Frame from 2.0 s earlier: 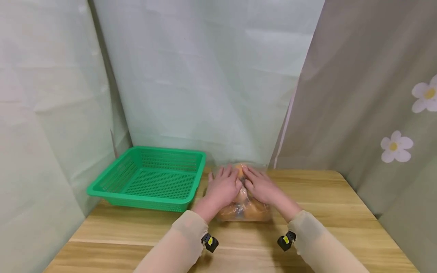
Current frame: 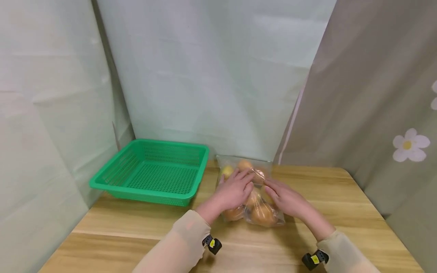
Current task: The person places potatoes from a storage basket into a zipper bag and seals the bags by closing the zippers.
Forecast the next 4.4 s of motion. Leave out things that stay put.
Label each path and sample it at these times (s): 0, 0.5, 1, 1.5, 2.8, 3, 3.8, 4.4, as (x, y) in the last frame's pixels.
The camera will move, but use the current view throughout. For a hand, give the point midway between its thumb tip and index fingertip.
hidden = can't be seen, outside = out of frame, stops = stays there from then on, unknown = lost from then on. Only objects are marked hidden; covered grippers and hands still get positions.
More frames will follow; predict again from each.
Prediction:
left hand: (245, 179) (247, 181) (241, 179) (238, 177) (235, 189) (235, 187) (237, 189) (238, 190)
right hand: (256, 185) (256, 184) (248, 185) (241, 183) (239, 193) (242, 189) (246, 188) (247, 190)

